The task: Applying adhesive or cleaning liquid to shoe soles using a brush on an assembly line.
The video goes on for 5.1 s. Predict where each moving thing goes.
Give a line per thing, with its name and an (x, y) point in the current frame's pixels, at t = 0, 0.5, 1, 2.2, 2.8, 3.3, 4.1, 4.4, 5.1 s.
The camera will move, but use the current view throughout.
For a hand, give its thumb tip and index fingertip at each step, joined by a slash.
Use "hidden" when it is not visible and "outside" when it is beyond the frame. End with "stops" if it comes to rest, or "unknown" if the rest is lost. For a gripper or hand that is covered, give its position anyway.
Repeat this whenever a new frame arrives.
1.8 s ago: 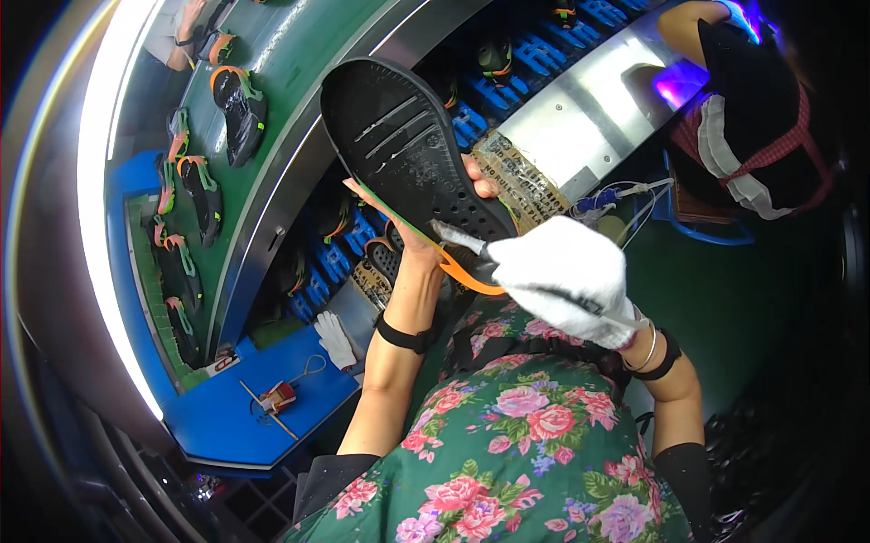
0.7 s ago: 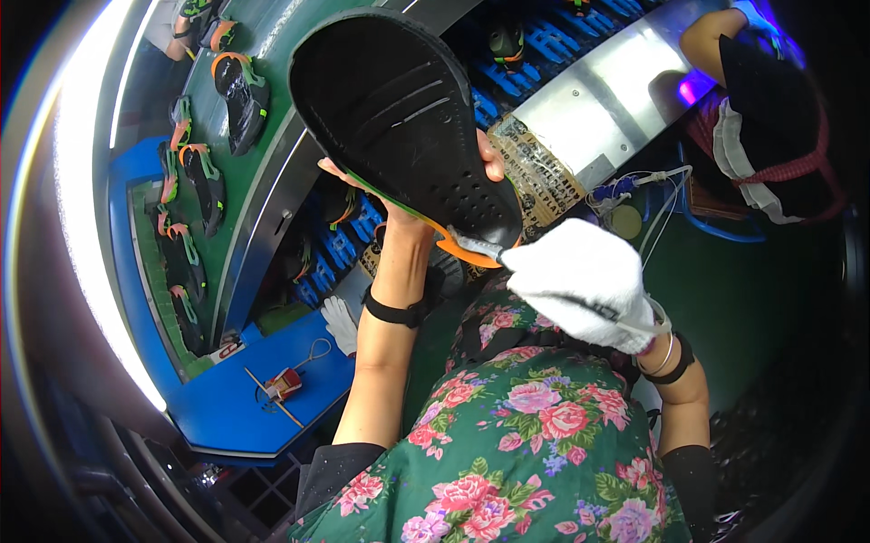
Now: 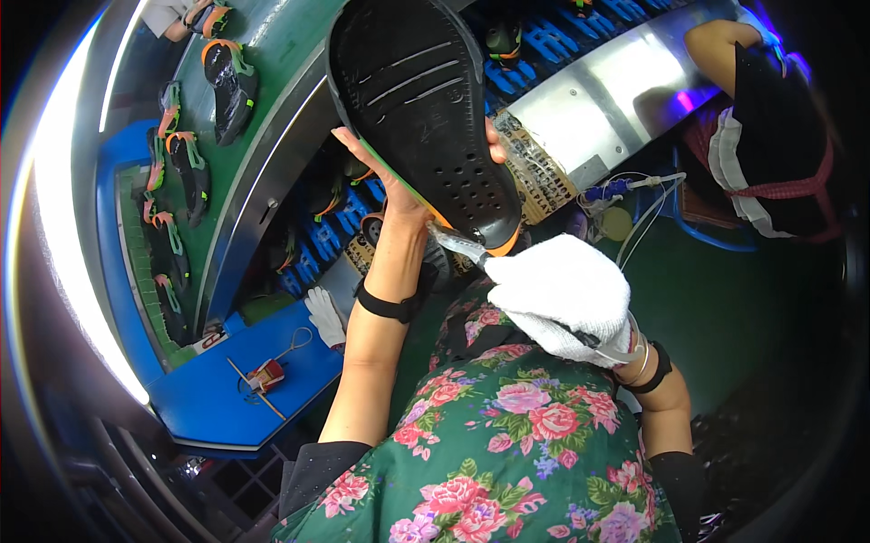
black shoe sole with orange and green trim: (424, 119) (431, 119) (457, 128) (511, 173) (523, 145) (540, 150) (486, 104) (483, 89) (484, 90)
glue brush with feed tube: (487, 259) (512, 268) (509, 261) (554, 181) (571, 172) (537, 127) (523, 148) (519, 190) (532, 206)
left hand: (317, 143)/(462, 92) (318, 136)/(467, 95) (336, 120)/(490, 81) (488, 159)/(524, 155) (445, 177)/(506, 155) (481, 180)/(550, 169) (422, 131)/(530, 101) (411, 122)/(526, 80) (398, 118)/(514, 79)
right hand: (511, 301)/(496, 293) (530, 281)/(527, 267) (532, 293)/(526, 285) (571, 198)/(564, 176) (584, 204)/(585, 188) (561, 207)/(535, 167) (555, 197)/(553, 177) (548, 232)/(543, 209) (550, 249)/(552, 233)

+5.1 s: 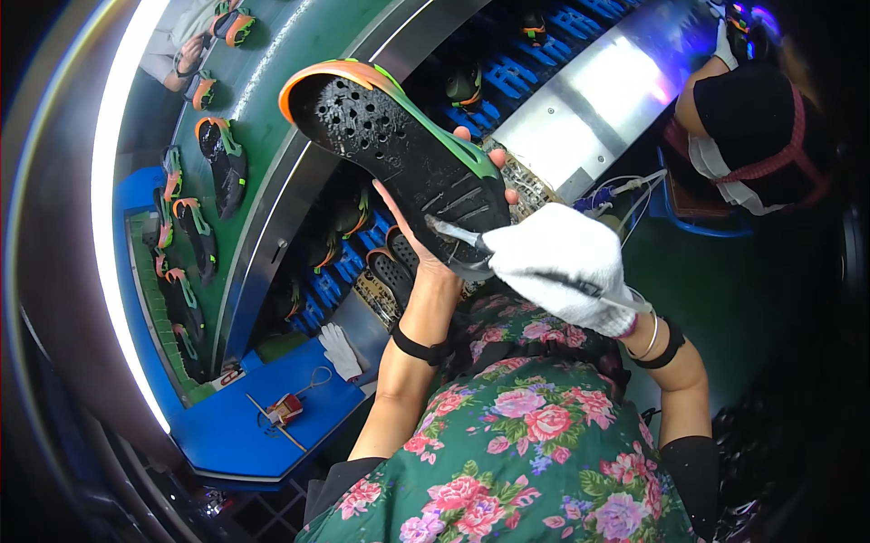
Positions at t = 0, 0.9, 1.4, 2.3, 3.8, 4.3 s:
black shoe sole with orange and green trim: (411, 163) (487, 194) (484, 215) (286, 59) outside hidden
glue brush with feed tube: (485, 244) (490, 336) (497, 334) (568, 211) (567, 224) (544, 220)
black shoe sole with orange and green trim: (405, 252) (405, 252) (405, 252) (405, 252) (481, 267) (512, 250)
left hand: (369, 177)/(464, 126) (422, 200)/(503, 180) (434, 205)/(494, 200) (260, 104)/(312, 46) (424, 185)/(438, 183) (444, 228)/(540, 242)
right hand: (508, 279)/(504, 266) (513, 352)/(498, 345) (509, 341)/(508, 334) (579, 218)/(579, 203) (586, 238)/(578, 209) (563, 236)/(558, 217)

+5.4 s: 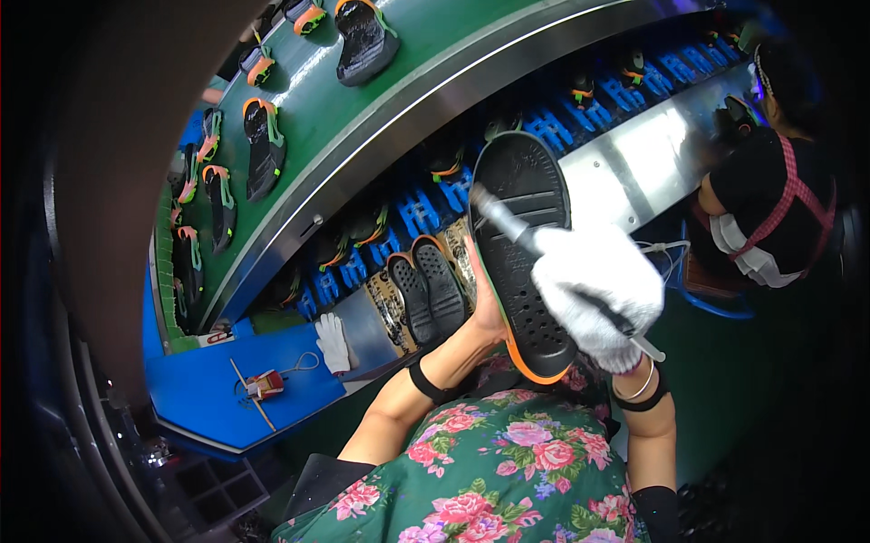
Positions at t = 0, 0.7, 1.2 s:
glue brush with feed tube: (527, 238) (519, 254) (510, 285)
black shoe sole with orange and green trim: (523, 258) (513, 246) (511, 230)
left hand: (451, 246)/(527, 224) (439, 246)/(516, 230) (435, 230)/(534, 229)
right hand: (548, 282)/(551, 272) (540, 302)/(532, 278) (529, 322)/(516, 305)

